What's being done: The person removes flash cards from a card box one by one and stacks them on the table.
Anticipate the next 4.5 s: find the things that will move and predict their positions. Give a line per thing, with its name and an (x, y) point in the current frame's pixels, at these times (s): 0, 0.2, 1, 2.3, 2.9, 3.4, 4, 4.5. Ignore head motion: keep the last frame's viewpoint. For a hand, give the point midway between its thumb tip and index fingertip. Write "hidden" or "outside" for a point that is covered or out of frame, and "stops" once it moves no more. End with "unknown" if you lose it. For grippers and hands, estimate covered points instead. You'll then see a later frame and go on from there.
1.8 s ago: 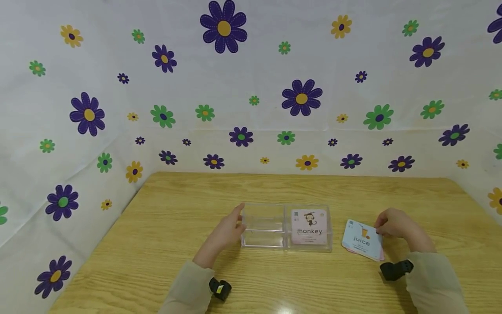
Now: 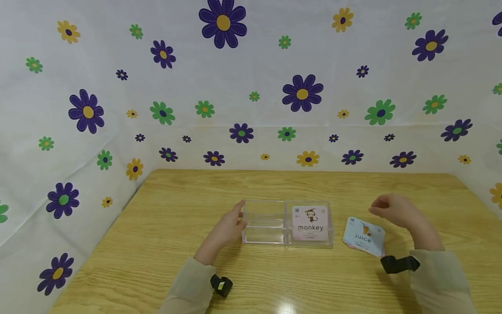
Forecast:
right hand: (355, 206) (350, 204) (322, 202) (311, 213) (313, 209) (315, 207) (317, 204) (319, 201)

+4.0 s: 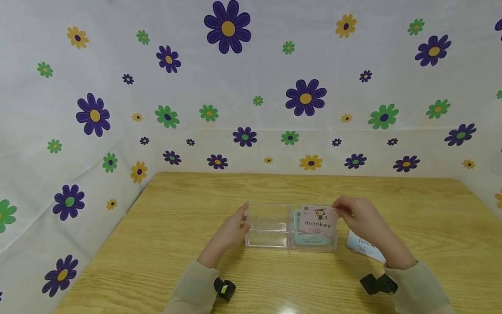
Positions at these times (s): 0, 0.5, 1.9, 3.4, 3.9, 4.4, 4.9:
pink monkey flash card: (318, 221) (318, 218) (321, 217) (359, 222) (367, 228) (369, 236) (371, 238)
right hand: (320, 208) (322, 204) (326, 202) (360, 206) (367, 215) (370, 223) (372, 225)

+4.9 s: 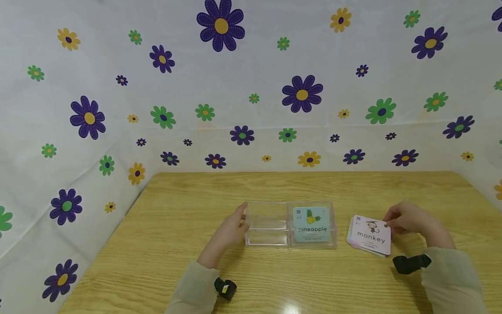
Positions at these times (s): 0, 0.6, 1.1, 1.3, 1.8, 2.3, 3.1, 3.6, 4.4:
pink monkey flash card: (370, 235) (371, 234) (369, 237) (370, 237) (369, 238) (365, 244) stops
right hand: (371, 221) (368, 222) (366, 222) (366, 222) (366, 222) (362, 214) (328, 201) (312, 208) (308, 211)

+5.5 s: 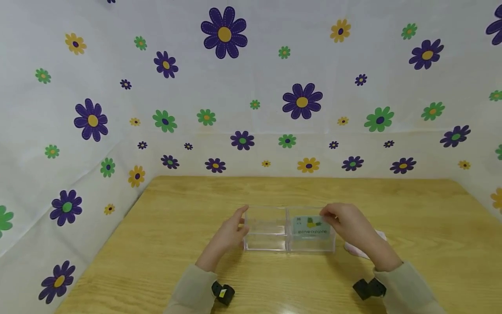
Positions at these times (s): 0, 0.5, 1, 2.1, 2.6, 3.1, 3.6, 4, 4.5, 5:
teal pineapple flash card: (311, 229) (313, 226) (314, 222) (336, 214) (355, 218) (363, 229) (364, 236) (365, 238) (369, 241) (365, 245)
right hand: (309, 214) (312, 211) (314, 209) (339, 202) (357, 203) (362, 213) (363, 221) (362, 224) (363, 224) (357, 219)

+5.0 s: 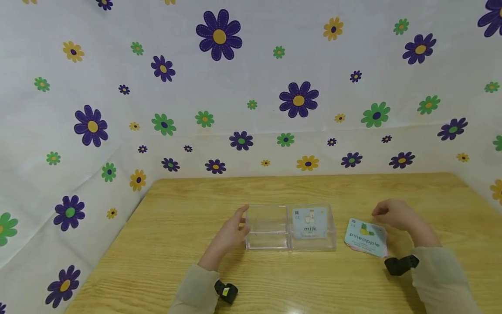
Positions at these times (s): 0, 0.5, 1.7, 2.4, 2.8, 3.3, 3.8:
light blue milk flash card: (310, 223) (310, 223) (307, 229) (317, 216) (341, 213) (358, 218) (362, 232)
right hand: (357, 215) (331, 205) (309, 213) (322, 203) (344, 200) (360, 203) (361, 217)

